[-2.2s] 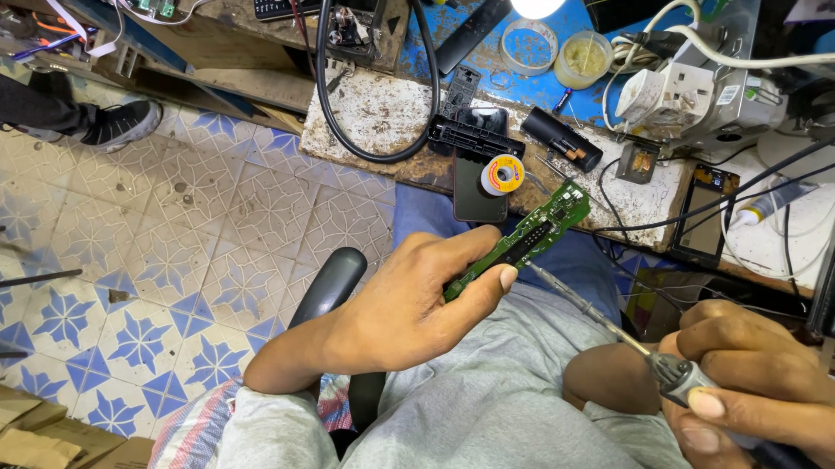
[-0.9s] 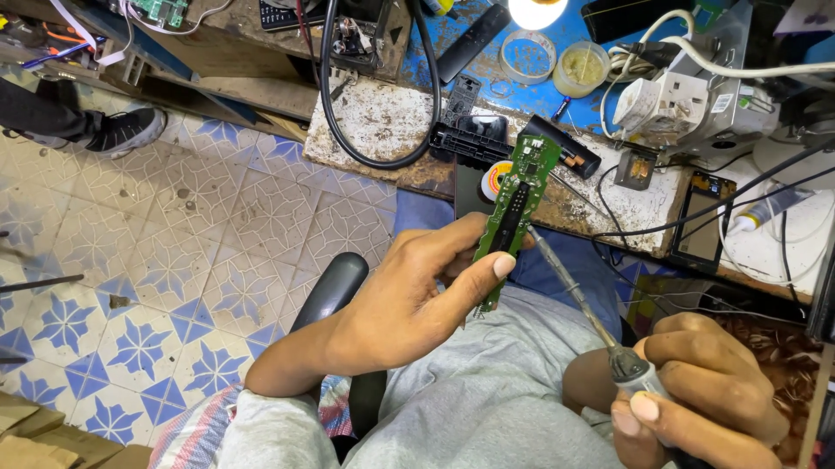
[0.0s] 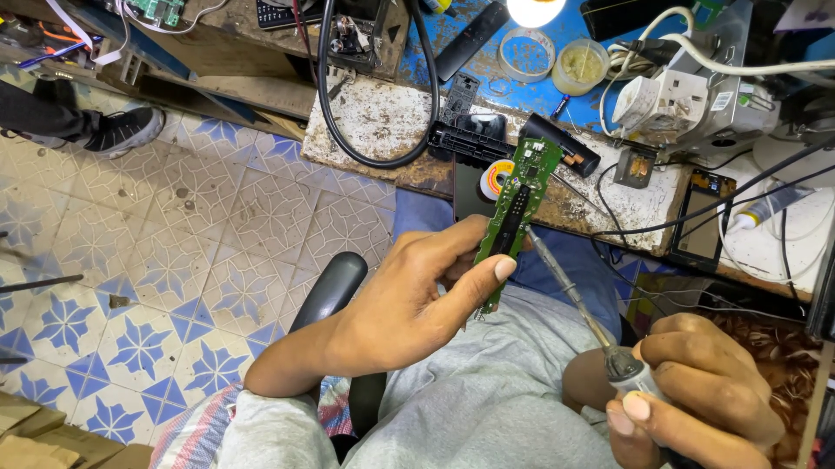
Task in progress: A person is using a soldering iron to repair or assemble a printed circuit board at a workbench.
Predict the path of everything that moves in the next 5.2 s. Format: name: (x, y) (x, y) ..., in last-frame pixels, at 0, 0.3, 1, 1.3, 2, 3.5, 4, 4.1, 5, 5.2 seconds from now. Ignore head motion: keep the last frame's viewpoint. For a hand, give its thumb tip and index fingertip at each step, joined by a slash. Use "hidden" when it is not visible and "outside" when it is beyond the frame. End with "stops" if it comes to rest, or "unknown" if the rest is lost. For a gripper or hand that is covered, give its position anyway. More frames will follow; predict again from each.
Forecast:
soldering iron: (628, 370) (627, 370) (625, 368) (625, 369) (623, 366) (584, 204) (570, 199) stops
left hand: (507, 264)/(462, 283) (507, 264)/(462, 283) (508, 262)/(467, 283) (509, 261)/(465, 284) (508, 260)/(469, 281) (511, 256)/(529, 252) (510, 256)/(528, 249) (514, 258)/(523, 256) (511, 257)/(530, 250) (511, 256)/(528, 249)
right hand: (615, 390)/(654, 387) (622, 391)/(654, 391) (616, 390)/(648, 387) (618, 391)/(650, 386) (615, 388)/(648, 384) (574, 205)/(578, 191) (565, 202)/(561, 190) stops

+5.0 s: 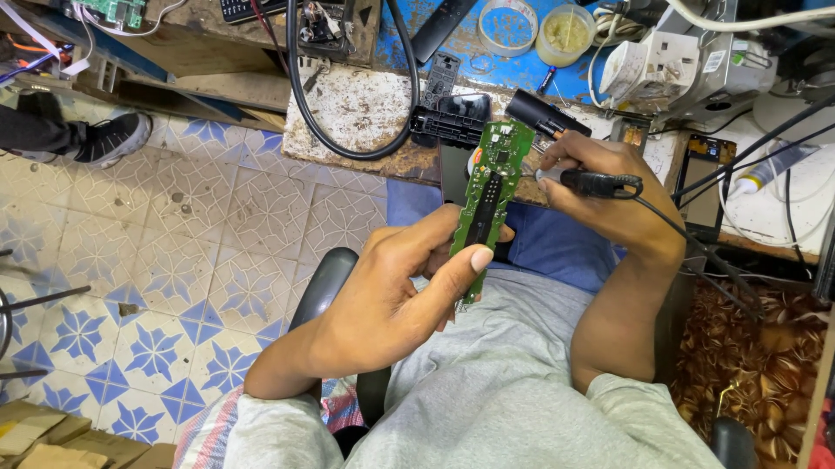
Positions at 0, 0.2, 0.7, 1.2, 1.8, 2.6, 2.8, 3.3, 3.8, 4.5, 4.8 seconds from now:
soldering iron: (555, 179) (557, 179) (737, 225) (761, 232) (752, 246) (662, 342) (655, 342) (650, 336) (645, 335) stops
left hand: (483, 253)/(506, 241) (482, 251)/(504, 241) (483, 249)/(502, 243) (487, 257)/(506, 253) (486, 258)/(505, 251) (492, 262)/(504, 251) (493, 263)/(499, 257) (491, 262)/(484, 267) (489, 263)/(489, 265) (490, 263)/(500, 256) (489, 265)/(498, 257)
right hand: (550, 181)/(543, 169) (552, 180)/(546, 168) (747, 267)/(770, 238) (696, 268)/(737, 263) (685, 282)/(732, 280) (691, 395)/(715, 357) (679, 392)/(712, 363) (673, 381)/(706, 360) (665, 380)/(703, 360) (665, 385)/(696, 366) (661, 391)/(695, 370)

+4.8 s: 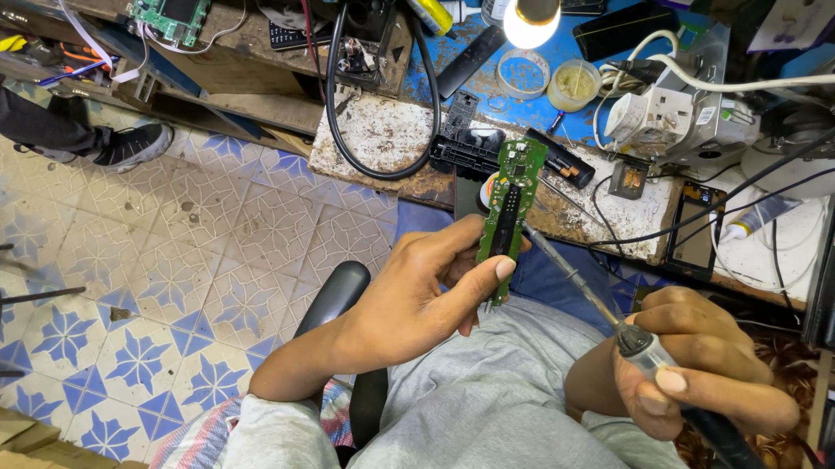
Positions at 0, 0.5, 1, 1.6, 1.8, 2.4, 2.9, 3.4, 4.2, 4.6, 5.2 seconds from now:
soldering iron: (641, 347) (636, 348) (633, 350) (634, 351) (634, 350) (633, 349) (637, 352) (637, 350) (681, 261) (591, 203) (560, 190)
left hand: (509, 266)/(515, 263) (510, 264)/(511, 266) (509, 264)/(485, 279) (511, 263)/(473, 281) (511, 265)/(487, 280) (511, 265)/(483, 280) (511, 267)/(495, 279) (511, 268)/(505, 274) (505, 265)/(517, 261) stops
right hand: (660, 392)/(690, 376) (648, 380)/(680, 371) (647, 386)/(672, 378) (642, 379)/(679, 380) (649, 391)/(675, 376) (641, 380)/(657, 374) (653, 391)/(664, 375) (652, 391)/(660, 371) (713, 278)/(736, 282) (587, 192)/(594, 192) (554, 184)/(559, 186)

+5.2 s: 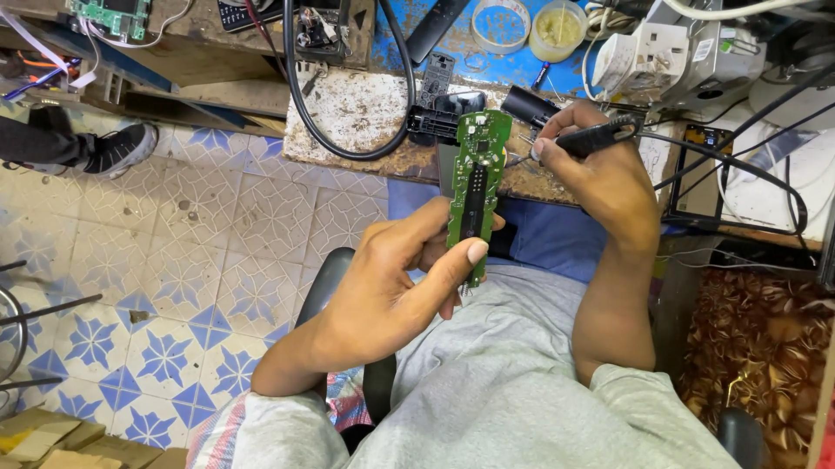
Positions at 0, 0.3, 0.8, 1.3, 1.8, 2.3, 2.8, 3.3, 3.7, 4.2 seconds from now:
soldering iron: (545, 150) (554, 149) (711, 276) (659, 312) (651, 315) (647, 311) (644, 312) (683, 307) (715, 308) (672, 308)
left hand: (480, 247)/(495, 236) (484, 249)/(463, 264) (487, 251)/(438, 271) (476, 249)/(418, 276) (469, 252)/(421, 283) (471, 250)/(425, 283) (474, 251)/(426, 281) (472, 243)/(424, 277) (468, 239)/(455, 250) (481, 251)/(436, 260)
right hand: (539, 144)/(545, 145) (547, 142)/(554, 145) (754, 313)/(758, 303) (677, 350)/(681, 335) (673, 349)/(677, 338) (668, 344)/(670, 340) (669, 345)/(670, 337) (668, 335)/(669, 314) (743, 363)/(715, 283) (722, 345)/(694, 292)

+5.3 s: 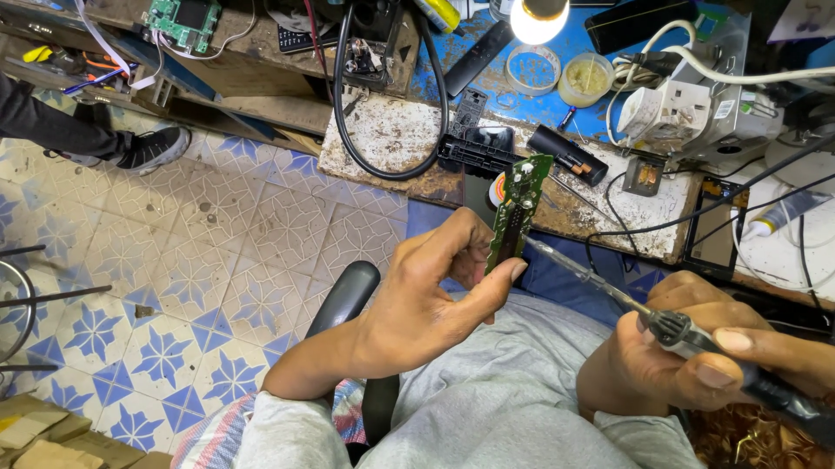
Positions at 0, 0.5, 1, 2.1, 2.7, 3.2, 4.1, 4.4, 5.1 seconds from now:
green circuit board: (513, 225) (515, 224) (517, 226) (497, 231) (574, 219) (605, 169) (642, 149) (657, 141) (662, 129)
soldering iron: (677, 332) (676, 331) (675, 332) (755, 81) (638, 165) (638, 120) (720, 86) (719, 91) (741, 107)
left hand: (521, 267)/(482, 274) (522, 267)/(484, 273) (524, 268)/(486, 274) (518, 266)/(518, 252) (621, 229)/(619, 232) (652, 169)/(691, 180) (679, 142)/(739, 122) (694, 143)/(749, 133) (710, 140)/(754, 131)
right hand: (735, 369)/(713, 330) (737, 369)/(725, 327) (741, 373)/(729, 332) (661, 133)/(753, 77) (578, 243)/(619, 170) outside outside outside (821, 193)/outside

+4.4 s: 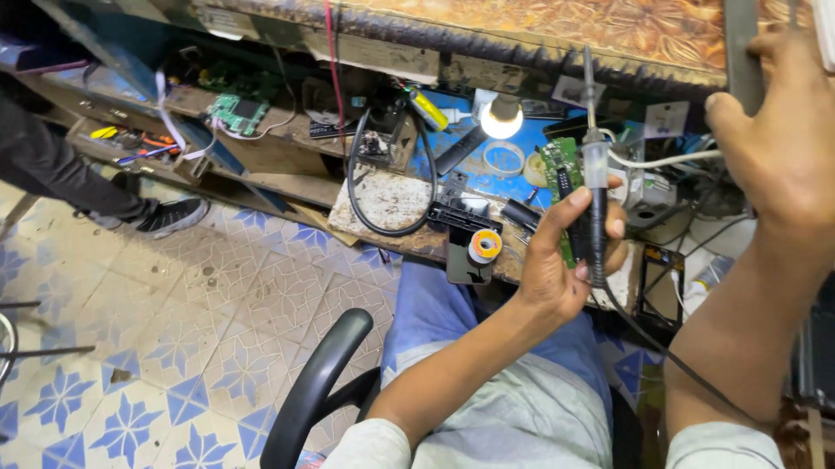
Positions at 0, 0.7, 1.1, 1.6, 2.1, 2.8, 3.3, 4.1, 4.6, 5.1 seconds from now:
soldering iron: (595, 162) (627, 179) (610, 180) (610, 182) (612, 183) (609, 181) (603, 180) (604, 192) (609, 185) (605, 182)
long flat metal file: (744, 52) (729, 147) (700, 146) (686, 98) (682, 119) (678, 119) (719, 104) (725, 161) (715, 164) (671, 117)
left hand: (585, 193)/(620, 188) (609, 199)/(641, 196) (592, 197)/(613, 194) (596, 201)/(610, 199) (594, 200)/(614, 198) (588, 198)/(598, 198) (586, 198)/(609, 195) (586, 216)/(606, 219) (608, 209)/(592, 200) (607, 205)/(585, 199)
right hand: (724, 98)/(757, 43) (683, 233)/(759, 173) (670, 241)/(708, 181) (662, 167)/(698, 97) (648, 219)/(682, 146) (657, 202)/(682, 140) (687, 158)/(728, 99) (680, 245)/(730, 198) (675, 249)/(721, 198) (645, 197)/(675, 140)

